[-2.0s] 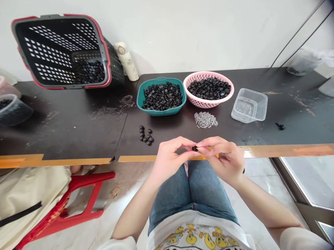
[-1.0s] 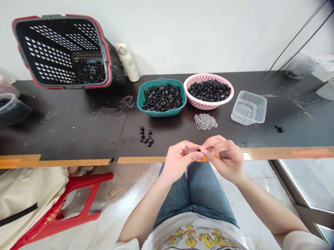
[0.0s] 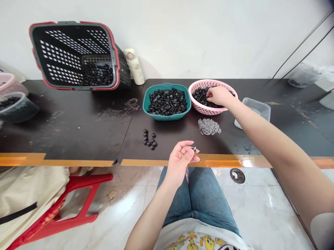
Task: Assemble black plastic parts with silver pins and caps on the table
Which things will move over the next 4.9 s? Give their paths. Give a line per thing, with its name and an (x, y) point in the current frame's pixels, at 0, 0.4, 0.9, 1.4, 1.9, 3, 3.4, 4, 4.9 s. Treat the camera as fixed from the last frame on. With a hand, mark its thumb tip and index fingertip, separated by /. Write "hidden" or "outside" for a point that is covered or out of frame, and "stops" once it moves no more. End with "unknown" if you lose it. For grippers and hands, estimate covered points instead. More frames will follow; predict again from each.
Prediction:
small black plastic part: (194, 149) (192, 143) (203, 149) (202, 149) (202, 149) (204, 164) (205, 162) (206, 169) hidden
round black plastic cap: hidden (208, 124) (206, 145) (206, 146) (205, 147) (208, 164) (208, 162) (208, 169) (212, 172)
left hand: (194, 149)/(193, 146) (196, 147)/(192, 143) (206, 152)/(206, 147) (207, 152)/(205, 147) (206, 153)/(205, 148) (224, 171)/(210, 163) (211, 168)/(212, 158) (212, 173)/(215, 167) (215, 174)/(222, 168)
right hand: (206, 99)/(207, 98) (210, 123)/(203, 118) (209, 148)/(204, 141) (209, 147)/(207, 143) (208, 148)/(205, 144) (212, 163)/(203, 163) (212, 161)/(203, 159) (211, 171)/(196, 168) (214, 172)/(202, 173)

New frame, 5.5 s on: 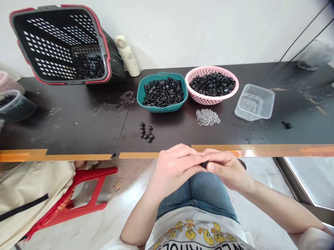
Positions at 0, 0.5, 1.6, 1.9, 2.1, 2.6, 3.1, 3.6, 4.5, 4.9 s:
round black plastic cap: (205, 165) (202, 161) (156, 141) (154, 141) stops
small black plastic part: hidden hidden hidden hidden hidden hidden (159, 87) (181, 144) (191, 155) (194, 157)
left hand: (207, 166)/(215, 160) (206, 164)/(208, 157) (157, 144)/(156, 136) (152, 125)/(151, 120) (155, 101)/(157, 100) (157, 101)/(156, 101) (161, 92)/(160, 88) (185, 145)/(181, 141) (198, 159)/(193, 153) (202, 163)/(195, 159)
right hand: (207, 167)/(198, 164) (205, 163)/(196, 164) (194, 157)/(189, 156) (198, 152)/(192, 150) (202, 135)/(198, 130) (199, 124)/(198, 125) (201, 123)/(200, 125) (205, 121)/(204, 123) (198, 156)/(196, 155) (202, 155)/(205, 160)

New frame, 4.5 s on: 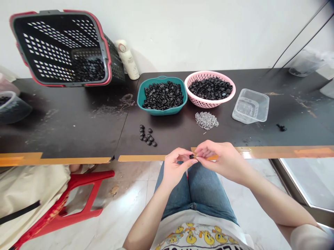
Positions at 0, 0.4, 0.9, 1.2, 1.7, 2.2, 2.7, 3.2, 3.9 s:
small black plastic part: (192, 157) (194, 159) (190, 151) (184, 151) (178, 147) (190, 153) (199, 157) (201, 162) (201, 168)
round black plastic cap: hidden hidden hidden hidden (197, 115) (198, 151) (210, 162) (208, 163) (206, 168)
left hand: (198, 161)/(193, 156) (203, 165)/(195, 161) (191, 149)/(192, 149) (184, 150)/(187, 147) (177, 145)/(182, 144) (188, 151)/(193, 151) (203, 160)/(202, 153) (208, 166)/(201, 159) (209, 175)/(202, 164)
right hand: (199, 158)/(196, 158) (202, 157)/(205, 162) (203, 118)/(202, 114) (200, 87)/(197, 87) (196, 117)/(198, 114) (199, 156)/(198, 148) (207, 170)/(212, 160) (206, 169)/(212, 161) (207, 175)/(211, 166)

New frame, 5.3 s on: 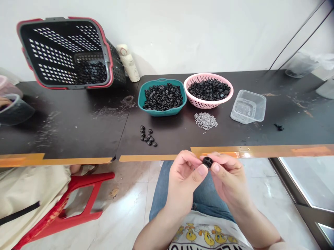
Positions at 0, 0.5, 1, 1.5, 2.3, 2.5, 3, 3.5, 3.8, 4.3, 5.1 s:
round black plastic cap: (207, 162) (204, 172) (204, 176) (203, 179) (174, 151) (159, 146) (157, 144) (154, 142) stops
silver pin: (204, 133) (204, 133) (204, 133) (204, 133) (204, 133) (204, 133) (204, 133) (201, 144) (207, 144) (208, 142) (193, 145)
left hand: (206, 167)/(199, 165) (206, 181)/(220, 165) (206, 184)/(221, 171) (206, 186)/(217, 175) (176, 154)/(178, 150) (161, 147)/(162, 146) (154, 136)/(154, 132) (163, 106)/(164, 105) (163, 105)/(163, 105) (180, 107)/(179, 118) (189, 147)/(192, 143)
right hand: (213, 167)/(214, 160) (209, 177)/(212, 168) (208, 179)/(210, 171) (206, 181)/(206, 176) (198, 146)/(196, 144) (206, 134)/(205, 134) (206, 133)/(204, 132) (204, 143)/(203, 144) (208, 144)/(208, 145) (211, 143)/(211, 141) (196, 151)/(199, 149)

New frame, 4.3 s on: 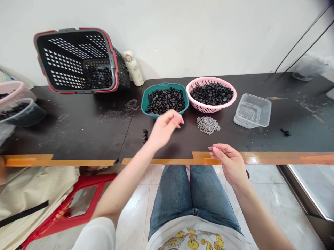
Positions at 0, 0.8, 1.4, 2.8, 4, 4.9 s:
small black plastic part: hidden (191, 152) (197, 152) (183, 149) (197, 146) (199, 148)
round black plastic cap: hidden hidden hidden (202, 101) (200, 144) (203, 146)
silver pin: (210, 148) (193, 152) hidden (182, 147) hidden hidden
left hand: (182, 114)/(181, 123) (190, 153)/(194, 149) (200, 151)/(201, 152) (181, 147)/(185, 147) (197, 150)/(199, 143) (200, 154)/(199, 146)
right hand: (214, 149)/(213, 147) (198, 157)/(201, 155) (198, 152)/(199, 156) (202, 100)/(198, 101) (202, 147)/(205, 141) (205, 150)/(207, 142)

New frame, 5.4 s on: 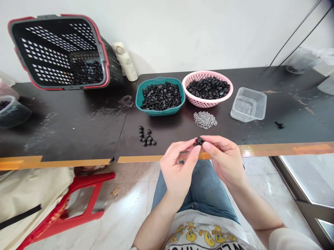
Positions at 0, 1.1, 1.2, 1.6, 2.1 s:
small black plastic part: (197, 143) (200, 151) (200, 151) hidden hidden
round black plastic cap: (200, 141) (202, 147) (202, 148) (205, 150) (205, 162)
left hand: (198, 148)/(196, 141) (208, 155)/(198, 154) (207, 156)/(198, 155) (204, 156)/(197, 162) (202, 173)/(210, 143)
right hand: (202, 145)/(203, 138) (207, 148)/(205, 148) (207, 148)/(205, 149) (209, 151)/(204, 146) (210, 160)/(204, 156)

